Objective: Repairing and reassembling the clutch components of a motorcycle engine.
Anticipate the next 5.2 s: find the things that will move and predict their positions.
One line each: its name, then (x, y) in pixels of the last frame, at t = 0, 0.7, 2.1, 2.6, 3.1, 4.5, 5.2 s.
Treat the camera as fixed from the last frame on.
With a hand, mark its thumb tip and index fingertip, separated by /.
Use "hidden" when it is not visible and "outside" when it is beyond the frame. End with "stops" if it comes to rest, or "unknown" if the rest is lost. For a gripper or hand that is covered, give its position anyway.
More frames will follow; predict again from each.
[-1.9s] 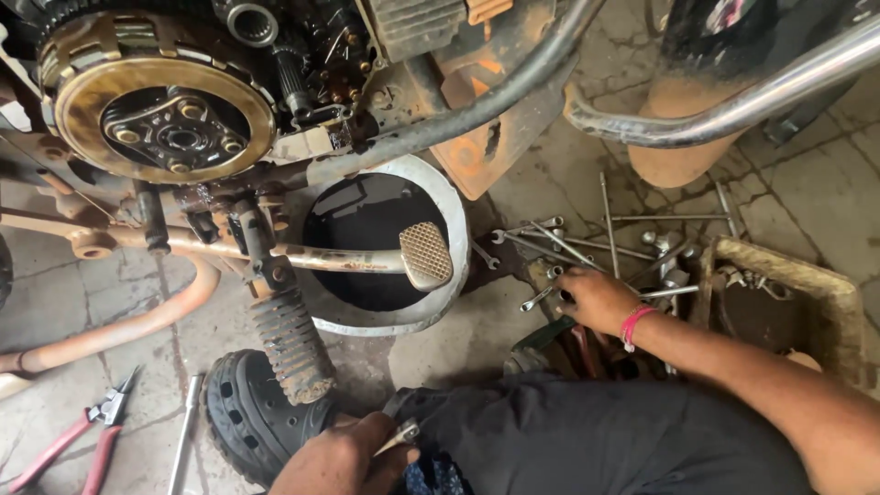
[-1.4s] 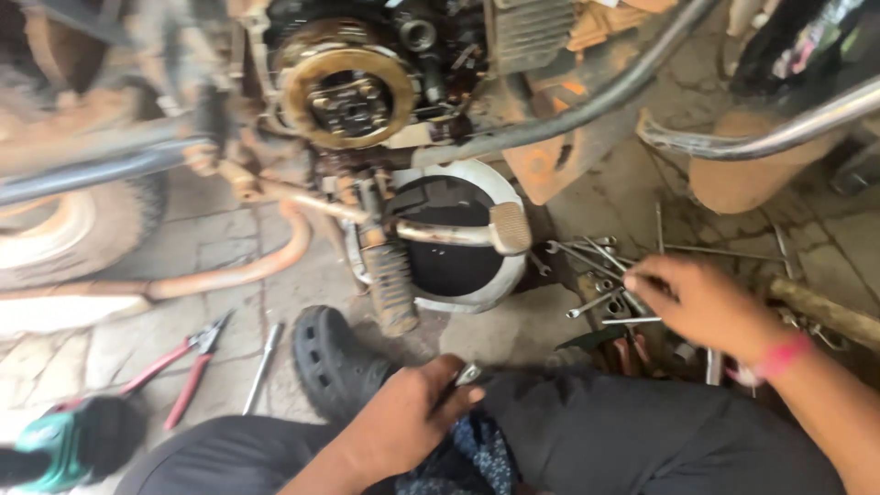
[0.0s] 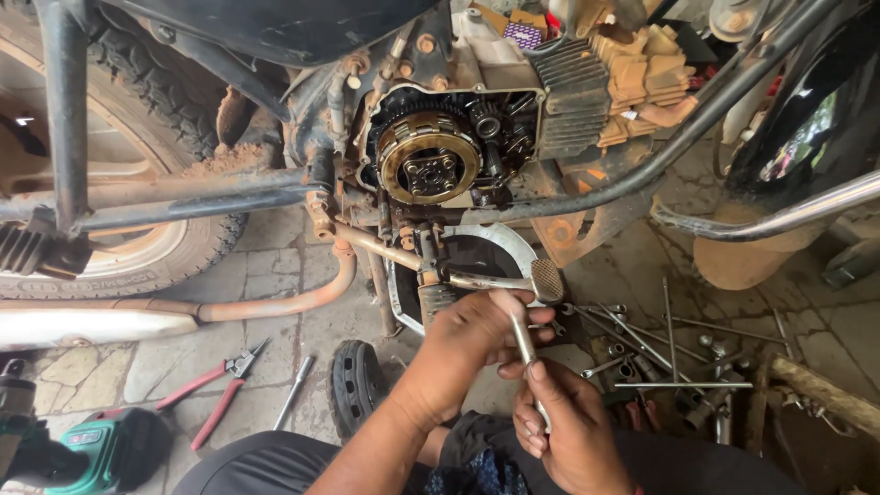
steel socket extension bar: (531, 364) (530, 373) (538, 360) (485, 338) (463, 345) (465, 347) (503, 385)
small steel socket: (512, 308) (509, 317) (511, 296) (453, 272) (453, 275) (457, 277) (504, 312)
left hand: (498, 288)/(526, 305) (517, 303)/(531, 322) (531, 325)/(548, 345) (472, 280)/(491, 300) (481, 282)/(473, 310) (484, 288)/(478, 308) (548, 334)/(538, 341)
right hand: (536, 369)/(503, 378) (544, 371)/(512, 391) (550, 361)/(524, 387) (493, 405)/(490, 402) (492, 398)/(490, 398) (491, 396)/(490, 400) (551, 375)/(534, 336)

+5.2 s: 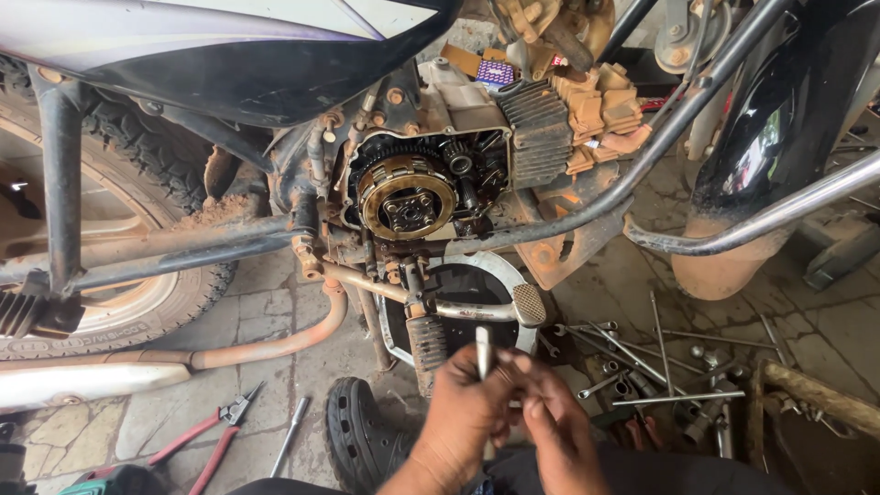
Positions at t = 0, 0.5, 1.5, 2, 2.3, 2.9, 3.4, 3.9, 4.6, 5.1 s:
steel socket extension bar: (487, 412) (514, 418) (517, 422) (511, 417) (516, 433) (514, 416) (504, 422) (502, 418) (495, 414) (491, 417)
small steel socket: (483, 341) (516, 377) (520, 380) (511, 370) (519, 379) (515, 378) (501, 365) (500, 361) (489, 355) (480, 346)
left hand: (523, 359)/(515, 366) (558, 402)/(536, 411) (556, 396)/(542, 417) (540, 377)/(533, 407) (556, 403)/(547, 413) (549, 397)/(551, 383) (534, 379)/(537, 370) (536, 378)/(536, 364) (524, 368)/(528, 358) (511, 359)/(520, 353)
right hand: (532, 398)/(516, 361) (516, 403)/(509, 373) (512, 410)/(505, 370) (520, 403)/(510, 368) (528, 415)/(499, 373) (520, 402)/(508, 390) (518, 398)/(501, 372) (515, 398)/(502, 371) (519, 396)/(507, 378) (507, 409)/(508, 369)

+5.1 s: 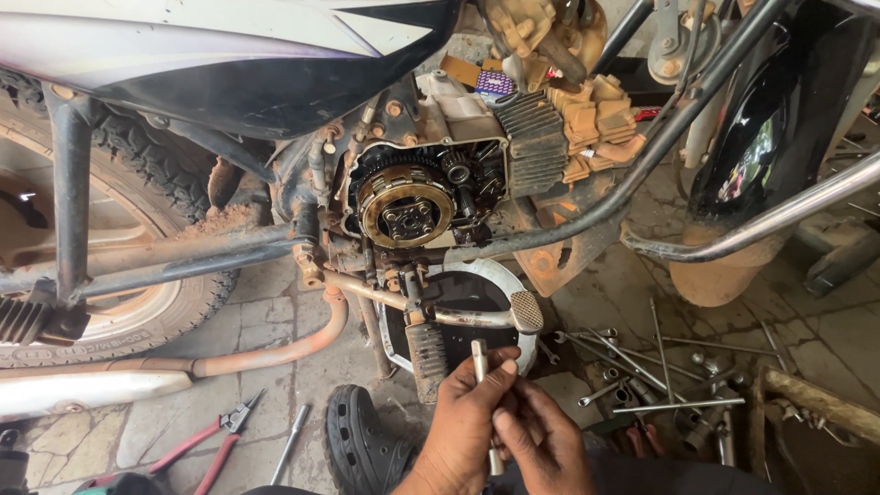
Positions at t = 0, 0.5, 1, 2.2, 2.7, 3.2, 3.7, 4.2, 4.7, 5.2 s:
steel socket extension bar: (490, 424) (483, 420) (478, 408) (462, 393) (444, 383) (457, 386) (435, 370) (433, 374) (425, 374) (437, 365)
small steel socket: (478, 353) (470, 350) (461, 345) (430, 325) (408, 323) (423, 325) (400, 311) (401, 314) (398, 314) (409, 299)
left hand: (508, 365)/(518, 359) (502, 362)/(511, 354) (487, 352)/(500, 347) (441, 330)/(463, 319) (420, 324)/(440, 312) (434, 329)/(453, 317) (410, 313)/(431, 299) (412, 319)/(431, 306) (414, 317)/(432, 306) (424, 323)/(433, 298)
right hand: (506, 415)/(507, 376) (496, 428)/(494, 390) (477, 444)/(485, 387) (484, 444)/(507, 377) (520, 473)/(526, 398) (524, 450)/(502, 408) outside/(806, 268) outside outside (776, 284)/(747, 287)

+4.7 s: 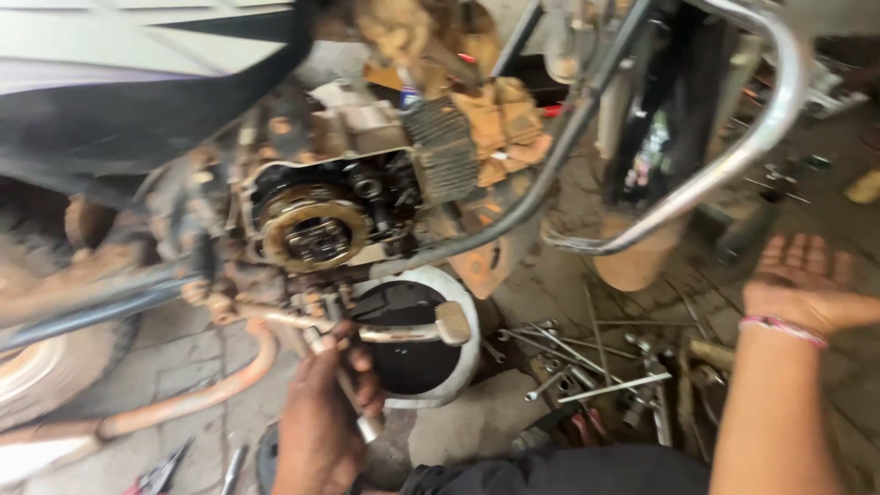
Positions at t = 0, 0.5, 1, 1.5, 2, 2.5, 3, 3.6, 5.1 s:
small steel socket: (315, 340) (324, 322) (309, 332) (318, 329) (326, 329) (325, 328) (319, 336) (324, 339) (333, 337)
left hand: (332, 341)/(354, 325) (341, 347)/(352, 318) (328, 347)/(335, 318) (337, 347)/(344, 317) (343, 348)/(350, 319) (343, 347)/(350, 318) (336, 347)/(346, 321) (343, 356)/(349, 329) (343, 349)/(356, 330)
right hand: outside/(859, 249) (676, 263)/(654, 269) (367, 174)/(391, 180) (362, 168)/(390, 182) (356, 168)/(388, 183) (368, 160)/(394, 177) (486, 233)/(481, 236) (606, 356)/(606, 334) (697, 480)/(700, 462)

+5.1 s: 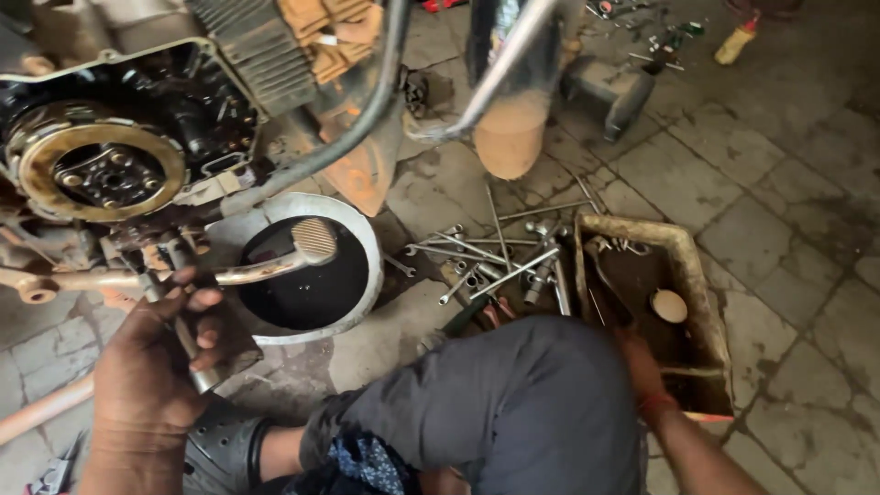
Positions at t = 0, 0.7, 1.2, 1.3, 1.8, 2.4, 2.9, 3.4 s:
steel socket extension bar: (187, 346) (180, 333) (179, 348) (172, 357) (174, 375) (224, 392) (213, 388) (211, 382)
small steel socket: (151, 286) (145, 278) (145, 289) (136, 295) (145, 342) (176, 346) (183, 350) (186, 352)
left hand: (169, 298)/(186, 273) (161, 288)/(176, 272) (162, 301)/(180, 276) (153, 311)/(171, 286) (136, 338)/(188, 319) (207, 342)/(211, 324) (222, 346)/(218, 338) (217, 346)/(225, 348)
right hand: (601, 346)/(605, 331) (588, 350)/(598, 330) (564, 335)/(568, 326) (564, 338)/(567, 330) (589, 275)/(600, 268) (586, 195)/(602, 172) (630, 118)/(656, 84) (632, 103)/(657, 66)

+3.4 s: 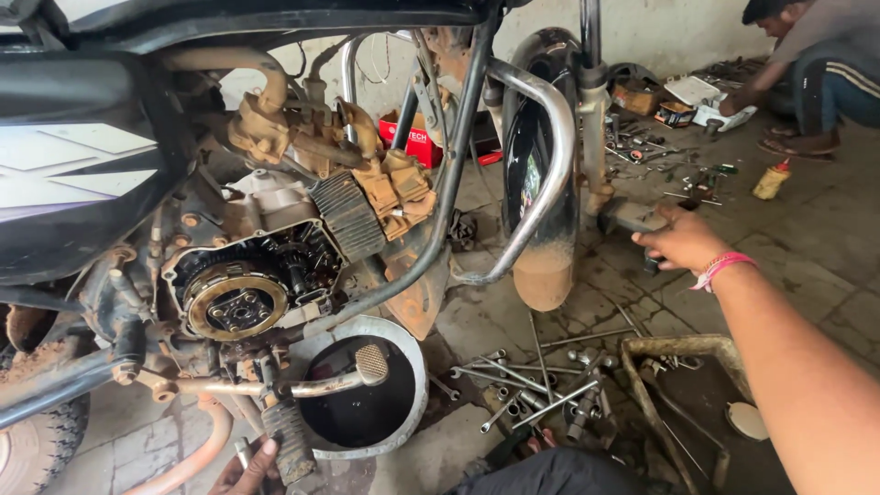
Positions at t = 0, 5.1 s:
small steel socket: (243, 451) (236, 422)
left hand: (269, 447)/(275, 450) (243, 423)/(260, 412)
right hand: (636, 239)/(657, 209) (710, 149)/(661, 169)

